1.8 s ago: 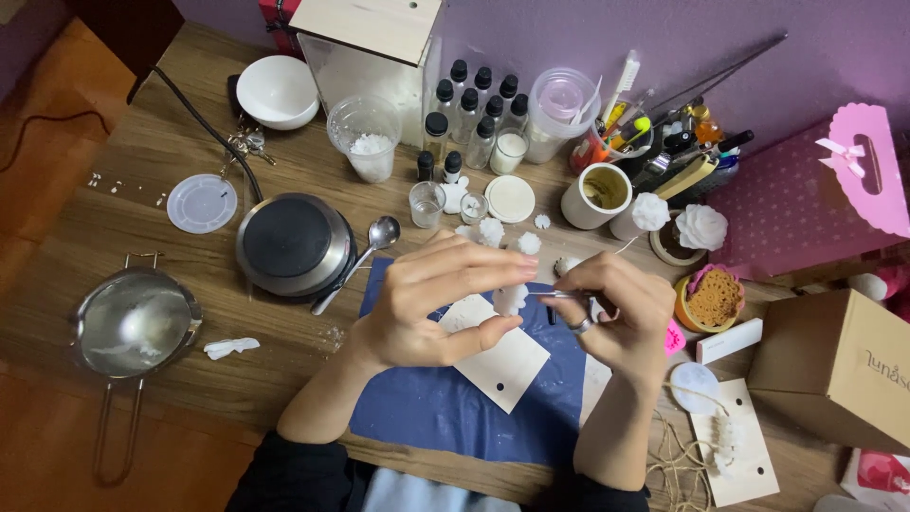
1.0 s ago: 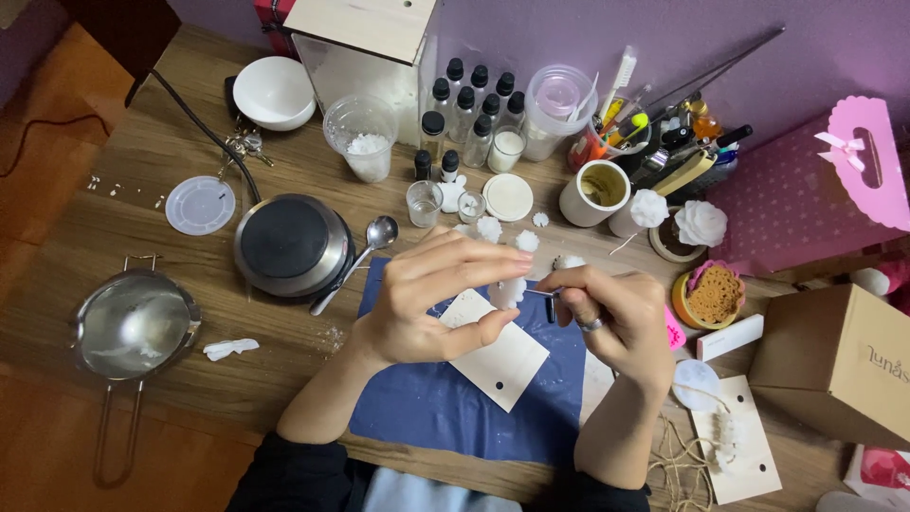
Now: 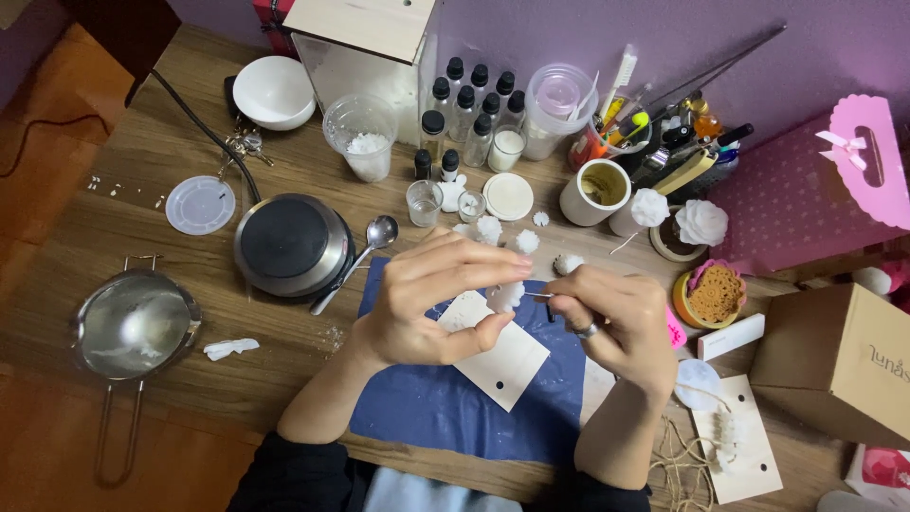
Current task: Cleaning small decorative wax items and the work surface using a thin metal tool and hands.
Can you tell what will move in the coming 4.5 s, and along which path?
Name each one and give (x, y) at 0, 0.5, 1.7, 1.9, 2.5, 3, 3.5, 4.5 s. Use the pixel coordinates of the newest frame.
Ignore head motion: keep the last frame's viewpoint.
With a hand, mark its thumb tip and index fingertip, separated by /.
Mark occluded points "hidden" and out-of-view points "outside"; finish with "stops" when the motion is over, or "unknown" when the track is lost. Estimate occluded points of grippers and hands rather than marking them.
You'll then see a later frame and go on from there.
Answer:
thin metal sculpting tool: (547, 296) (556, 301) (544, 293) (545, 293) (551, 292) (551, 286) (567, 285) (561, 310)
small white wax flower: (505, 294) (504, 295) (501, 282) (504, 280) (505, 285) (500, 279) (473, 264) (499, 293)
left hand: (515, 309)/(529, 280) (513, 309)/(529, 280) (509, 296)/(524, 266) (512, 292)/(528, 261) (519, 303)/(526, 267) (513, 298)/(519, 257) (484, 283)/(492, 234) (513, 331)/(516, 265)
right hand: (547, 292)/(539, 303) (546, 307)/(544, 302) (556, 294)/(538, 302) (558, 298)/(538, 304) (538, 287)/(544, 287) (553, 267)/(560, 293) (577, 282)/(569, 289) (565, 299)/(562, 309)

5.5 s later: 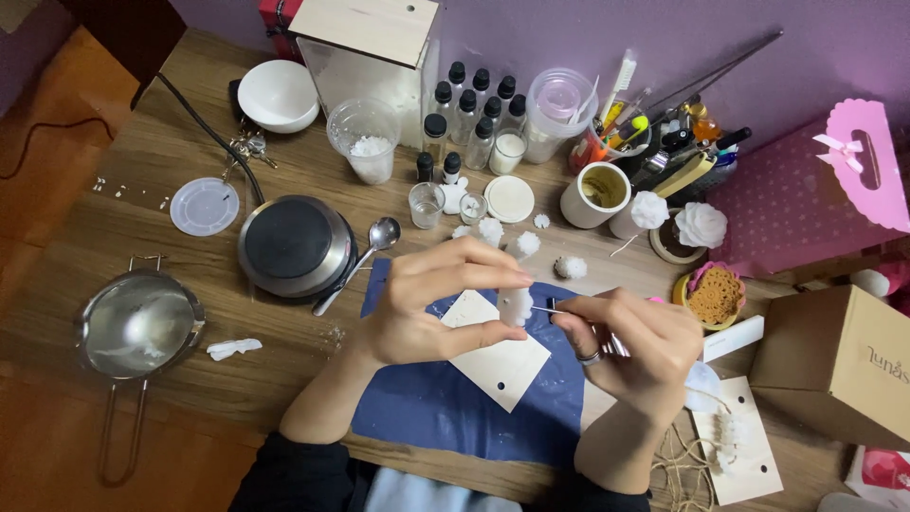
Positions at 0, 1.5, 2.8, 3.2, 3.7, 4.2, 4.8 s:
thin metal sculpting tool: (560, 313) (648, 297) (638, 359) (633, 359) (630, 360) (643, 363) (634, 364)
small white wax flower: (515, 304) (489, 276) (496, 291) (494, 288) (494, 307) (495, 291) (499, 284)
left hand: (528, 330)/(528, 283) (527, 292)/(515, 252) (513, 307)/(523, 269) (511, 301)/(521, 265) (515, 308)/(532, 293) (515, 315)/(519, 266) (514, 298)/(522, 258)
right hand: (560, 302)/(560, 312) (639, 293)/(679, 297) (583, 346)/(581, 350) (579, 343)/(574, 349) (578, 344)/(570, 351) (597, 344)/(582, 343) (582, 345)/(565, 335)

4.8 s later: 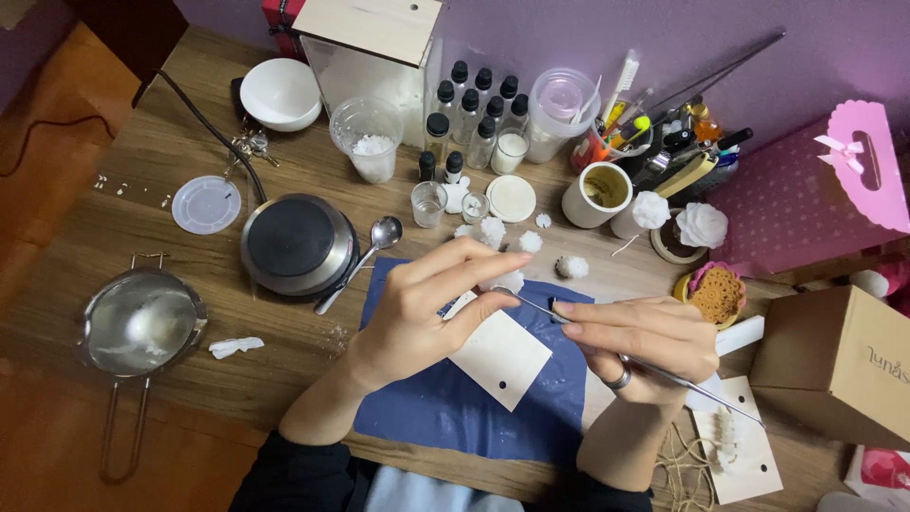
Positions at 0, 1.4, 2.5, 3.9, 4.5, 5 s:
thin metal sculpting tool: (636, 361) (640, 363) (615, 362) (683, 297) (593, 238) (556, 270)
small white wax flower: (502, 282) (495, 279) (488, 309) (492, 293) (473, 212) (483, 211)
left hand: (516, 295)/(525, 256) (518, 295)/(509, 254) (492, 323)/(532, 296) (527, 314)/(532, 283) (452, 196)/(504, 184) (463, 203)/(507, 172)
right hand: (584, 342)/(566, 332) (599, 345)/(582, 332) (590, 355)/(568, 354) (679, 279)/(628, 288) (594, 253)/(591, 231) (554, 268)/(547, 264)

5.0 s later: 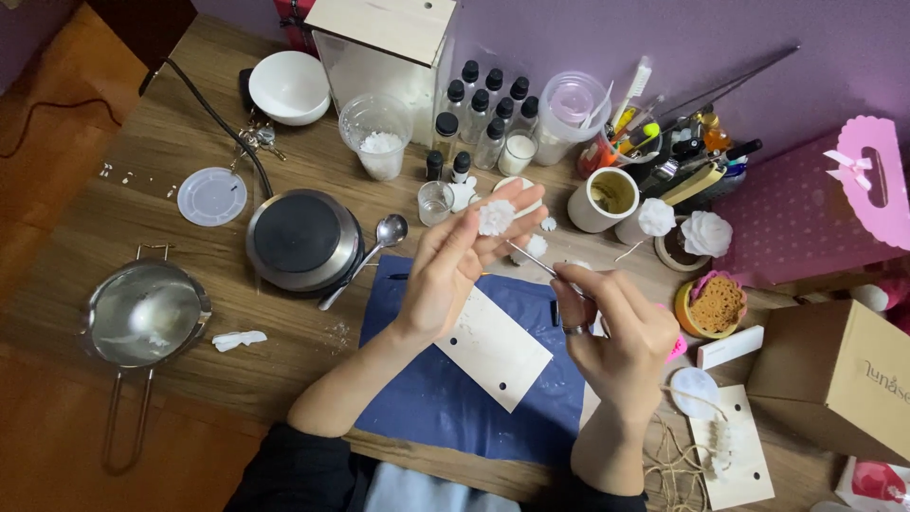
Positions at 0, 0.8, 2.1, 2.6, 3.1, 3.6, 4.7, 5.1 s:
thin metal sculpting tool: (564, 279) (584, 275) (617, 261) (610, 261) (592, 272) (594, 273) (578, 289) (582, 306)
small white wax flower: (495, 218) (505, 237) hidden hidden hidden hidden (470, 241) (470, 241)
left hand: (476, 210)/(519, 179) (507, 242)/(531, 211) (536, 259)/(539, 234) (545, 266)/(535, 233) (541, 260)/(538, 233) (543, 260)/(541, 235) (530, 280)/(547, 275) (525, 291)/(544, 288)
right hand: (562, 277)/(556, 272) (581, 271)/(577, 261) (604, 270)/(601, 264) (599, 272)/(595, 262) (588, 282)/(586, 254) (582, 276)/(581, 255) (580, 289)/(581, 284) (590, 299)/(587, 301)

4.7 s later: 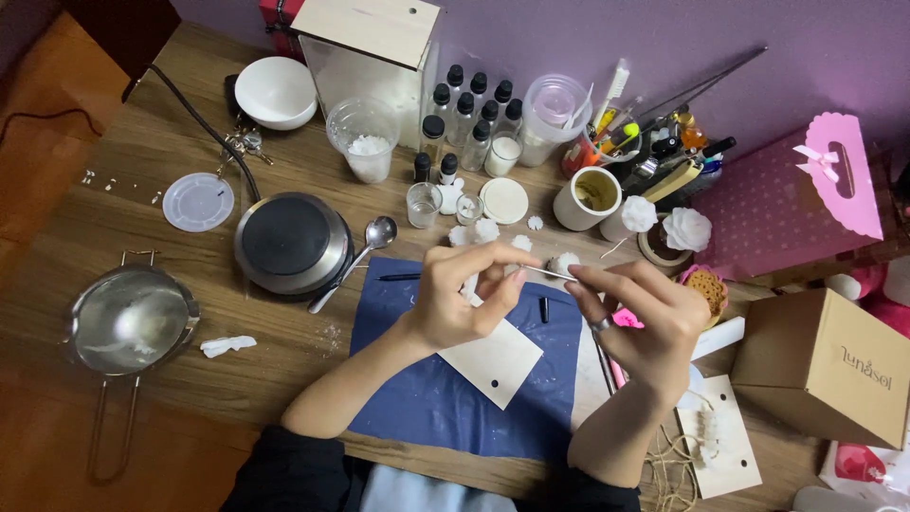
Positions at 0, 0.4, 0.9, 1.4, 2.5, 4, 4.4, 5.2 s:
thin metal sculpting tool: (569, 279) (574, 294) (561, 296) (568, 297) (573, 306) (558, 276) (579, 271) (588, 287)
left hand: (523, 271)/(539, 266) (518, 281)/(537, 277) (504, 272)/(519, 270) (503, 265)/(520, 256) (519, 274)/(524, 287) (505, 235)/(492, 269) (485, 221)/(483, 257) (499, 273)/(504, 268)
right hand: (571, 278)/(572, 273) (581, 288)/(578, 290) (575, 289)/(567, 295) (582, 287)/(577, 293) (604, 298)/(584, 312) (579, 264)/(568, 288) (589, 271)/(585, 280) (571, 262)/(571, 266)

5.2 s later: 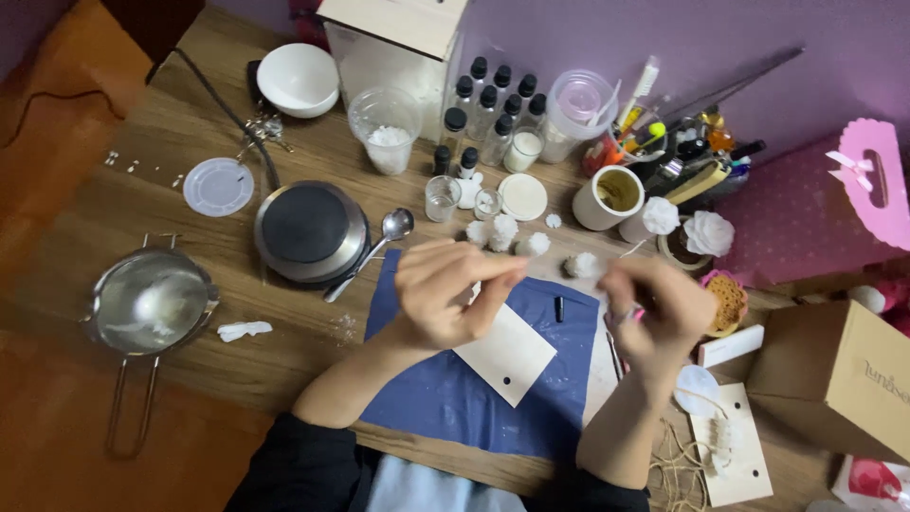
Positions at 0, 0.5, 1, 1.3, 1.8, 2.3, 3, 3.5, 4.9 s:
thin metal sculpting tool: (609, 287) (410, 271) (390, 257) stops
left hand: (521, 269)/(526, 264) (567, 315)/(551, 310) (569, 305)/(559, 300) (569, 301)/(561, 294) (535, 294)/(548, 289) (536, 292)/(550, 288) (531, 294)/(541, 289) (531, 294)/(543, 288) (527, 281)/(549, 269)
right hand: (593, 261)/(592, 265) (426, 287)/(399, 263) (435, 289)/(396, 259) (431, 292)/(393, 260) (429, 299)/(397, 263) (428, 304)/(398, 263) (425, 298)/(398, 266) (422, 301)/(395, 263) (423, 300)/(404, 266)

